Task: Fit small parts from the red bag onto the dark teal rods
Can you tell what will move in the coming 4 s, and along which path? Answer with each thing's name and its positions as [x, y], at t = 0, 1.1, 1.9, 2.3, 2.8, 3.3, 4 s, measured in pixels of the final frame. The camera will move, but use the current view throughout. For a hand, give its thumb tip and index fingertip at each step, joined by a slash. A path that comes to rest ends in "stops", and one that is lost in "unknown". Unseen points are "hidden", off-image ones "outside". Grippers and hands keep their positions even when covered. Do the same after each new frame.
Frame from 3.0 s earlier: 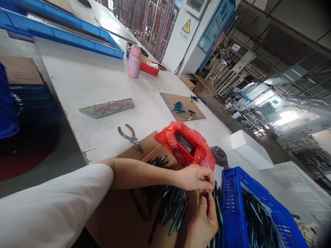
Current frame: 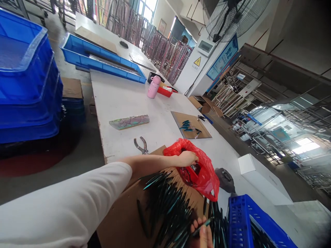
left hand: [197, 166]/[197, 167] [220, 212]/[215, 210] [220, 212]/[215, 210] [220, 213]/[215, 210] [220, 213]/[215, 211] [220, 216]/[216, 213] [219, 221]/[216, 216]

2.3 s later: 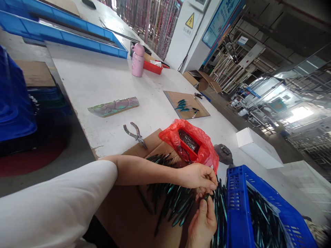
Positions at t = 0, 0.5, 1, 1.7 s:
left hand: [221, 190]/[215, 186] [221, 190]/[215, 187] [220, 193]/[216, 189] [219, 196]/[216, 191]

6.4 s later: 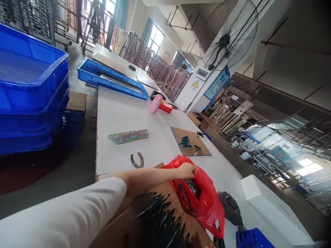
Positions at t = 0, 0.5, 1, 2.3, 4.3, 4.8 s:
left hand: [194, 179]/[196, 177] [223, 241]/[221, 239] [221, 241]/[215, 241] [213, 241]/[210, 239] unknown

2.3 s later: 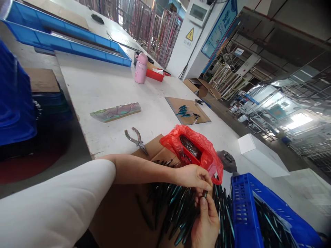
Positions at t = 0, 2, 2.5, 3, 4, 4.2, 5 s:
dark teal rod: hidden hidden hidden [222, 213] [227, 223] [227, 223] [221, 223]

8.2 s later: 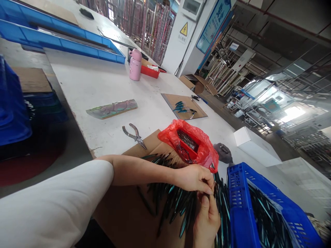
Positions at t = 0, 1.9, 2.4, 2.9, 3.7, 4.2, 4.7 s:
dark teal rod: hidden [203, 193] hidden hidden [211, 197] [210, 200] [208, 201]
right hand: [204, 196]/[209, 189] [207, 173]/[209, 169] unknown

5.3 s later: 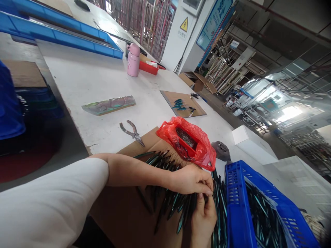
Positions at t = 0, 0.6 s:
left hand: [211, 195]/[210, 193] [210, 192]/[210, 186]

